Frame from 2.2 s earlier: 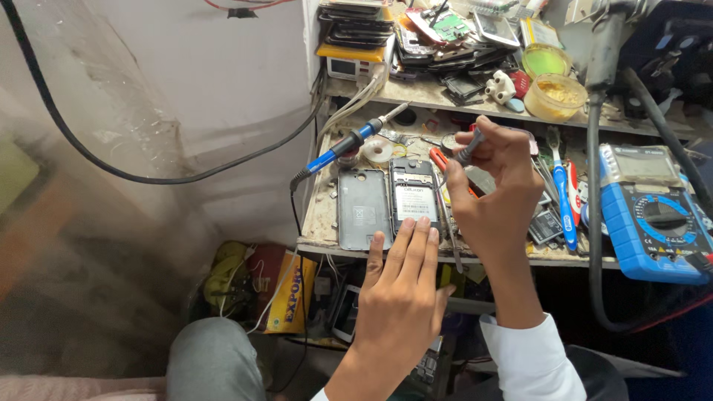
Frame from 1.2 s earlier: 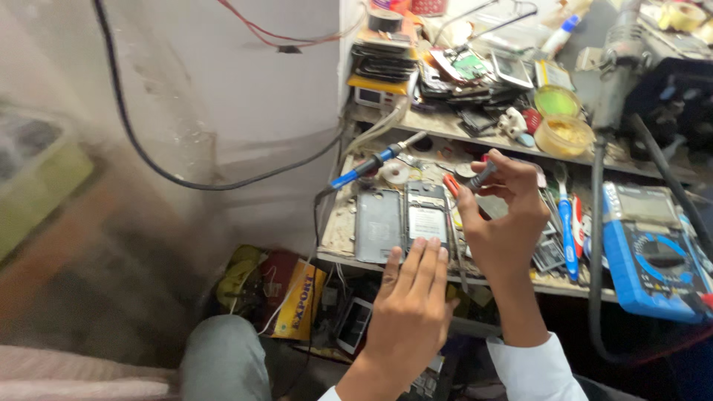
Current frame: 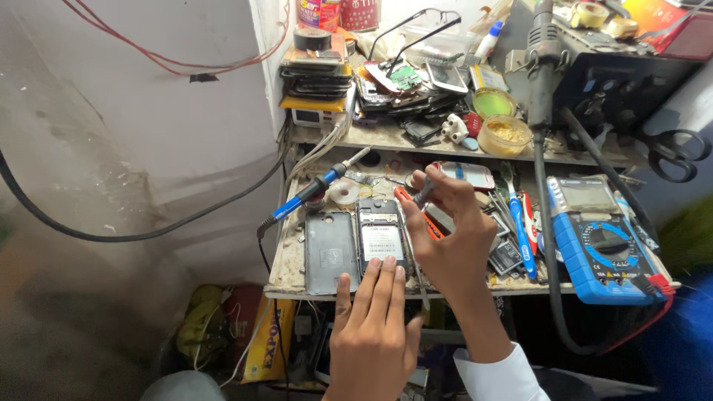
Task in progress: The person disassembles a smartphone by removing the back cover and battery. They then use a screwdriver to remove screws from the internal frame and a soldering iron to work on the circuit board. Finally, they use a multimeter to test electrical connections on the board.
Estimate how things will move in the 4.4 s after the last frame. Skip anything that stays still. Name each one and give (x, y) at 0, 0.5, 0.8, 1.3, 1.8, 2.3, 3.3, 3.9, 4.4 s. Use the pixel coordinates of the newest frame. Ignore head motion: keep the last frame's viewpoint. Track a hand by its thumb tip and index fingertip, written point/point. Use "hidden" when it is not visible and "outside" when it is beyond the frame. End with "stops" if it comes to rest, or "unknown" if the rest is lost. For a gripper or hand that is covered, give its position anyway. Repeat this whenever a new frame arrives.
small grey screwdriver: (423, 194) (422, 194) (420, 197) (417, 197) (414, 196) (432, 185) hidden (408, 194) (400, 194)
right hand: (405, 203)/(429, 171) (410, 199)/(427, 173) (404, 199)/(426, 178) (410, 207)/(426, 177) (394, 207)/(423, 172) (412, 197)/(447, 153) (399, 223)/(404, 213) (407, 223)/(416, 216) (407, 226)/(418, 216)

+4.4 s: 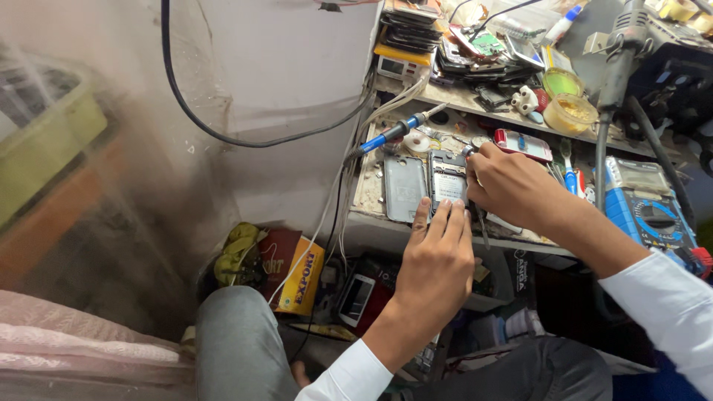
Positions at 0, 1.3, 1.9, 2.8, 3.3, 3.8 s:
dark phone back cover: (405, 188) (405, 188) (435, 172) (456, 187) (444, 178) (439, 186)
left hand: (472, 260)/(463, 211) (409, 225)/(419, 222) (443, 204)/(419, 174) (464, 194)/(432, 175) (465, 187)/(428, 160) (465, 184)/(430, 146)
right hand: (471, 179)/(481, 172) (519, 184)/(514, 178) (533, 169)/(539, 158) (483, 229)/(488, 211) (480, 233)/(479, 208) (465, 237)/(479, 205)

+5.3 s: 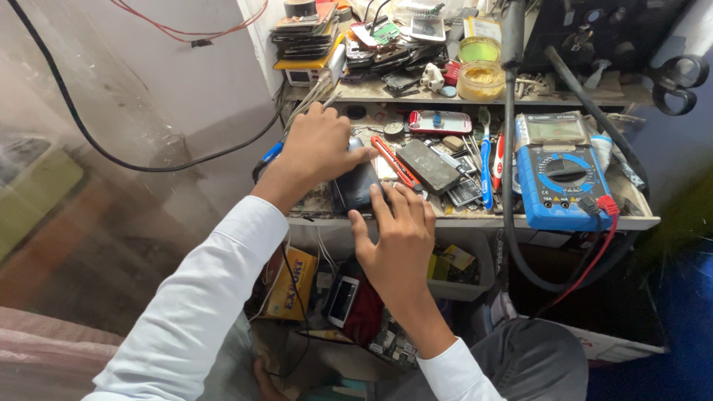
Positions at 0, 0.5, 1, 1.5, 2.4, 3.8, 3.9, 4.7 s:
dark phone back cover: (356, 182) (356, 172) (354, 171) (357, 154) (295, 245) (300, 250) (307, 261) (338, 267)
black smartphone body with battery: (354, 184) (353, 174) (351, 173) (354, 155) (291, 244) (294, 248) (302, 260) (334, 260)
left hand: (375, 157)/(341, 136) (370, 145)/(341, 130) (357, 143)/(346, 120) (365, 120)/(357, 99) (235, 245)/(302, 191) (242, 233)/(304, 200) (262, 238)/(312, 209) (321, 254)/(329, 257)
right hand: (355, 213)/(376, 187) (355, 212)/(377, 184) (356, 213)/(376, 183) (357, 210)/(374, 176) (305, 292)/(298, 221) (304, 295)/(287, 248) (309, 282)/(298, 247) (341, 254)/(350, 252)

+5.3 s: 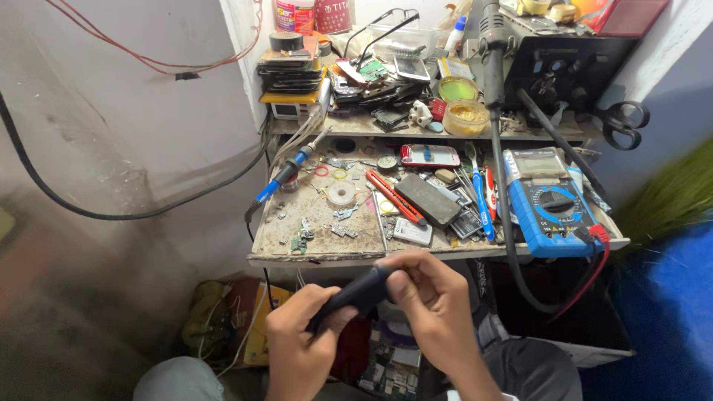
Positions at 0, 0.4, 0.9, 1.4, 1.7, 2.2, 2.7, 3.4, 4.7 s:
dark phone back cover: (354, 296) (357, 296) (334, 288) (364, 298) (350, 309) (343, 308) (388, 296) (380, 293) (327, 315)
black smartphone body with battery: (354, 294) (357, 293) (334, 288) (364, 296) (350, 306) (343, 306) (388, 293) (379, 287) (327, 315)
left hand: (353, 306)/(340, 292) (348, 307)/(333, 279) (303, 290)/(304, 277) (364, 309)/(352, 287) (358, 314)/(349, 291) (354, 312)/(343, 289) (374, 314)/(360, 296) (353, 314)/(310, 262) (336, 328)/(327, 328)
right hand: (388, 274)/(383, 267) (398, 286)/(394, 271) (374, 304)/(363, 277) (375, 293)/(379, 272) (371, 304)/(370, 289) (366, 308)/(357, 289) (395, 303)/(412, 250) (407, 283)/(416, 263) (525, 353)/(505, 321)

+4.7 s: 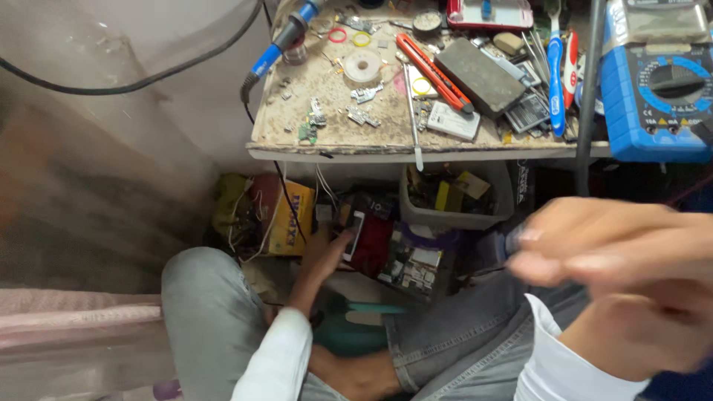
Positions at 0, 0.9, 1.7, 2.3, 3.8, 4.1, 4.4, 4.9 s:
blue Samsung phone: hidden hidden hidden hidden (367, 211) (397, 216) (382, 222) (324, 232)
white-framed smartphone: (353, 237) (353, 237) (344, 211) (331, 219) hidden hidden hidden hidden
left hand: (353, 231)/(345, 230) (345, 239)/(339, 230) (343, 244)/(347, 224) (348, 234)/(332, 196) (359, 238)/(346, 214) (351, 204)/(374, 210) (387, 238)/(383, 207) (320, 230)/(347, 207)
right hand: (616, 309)/(598, 263) (654, 243)/(619, 214) (418, 301)/(399, 281) (344, 233)/(352, 224) (381, 189)/(386, 180) (395, 199)/(392, 176) (391, 202)/(376, 178) (401, 194)/(406, 175)

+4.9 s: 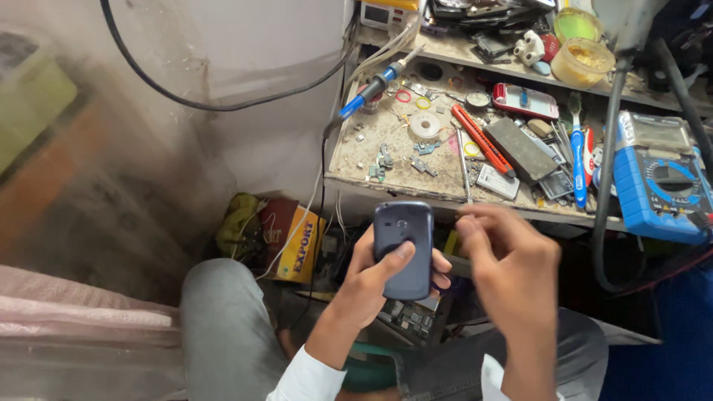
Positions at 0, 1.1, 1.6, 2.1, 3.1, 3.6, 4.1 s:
blue Samsung phone: (402, 250) (395, 254) (404, 264) stops
long metal pry tool: (463, 167) (555, 162) (532, 222) (533, 222) (546, 232) stops
left hand: (405, 246)/(420, 231) (356, 227)/(420, 235) (366, 234)/(429, 255) (369, 235)/(435, 257) (370, 248)/(426, 243) stops
right hand: (468, 226)/(470, 211) (514, 205)/(504, 195) (482, 223)/(489, 217) (478, 224)/(485, 222) (469, 222)/(483, 225) (477, 222)/(486, 224) (475, 220)/(484, 224)

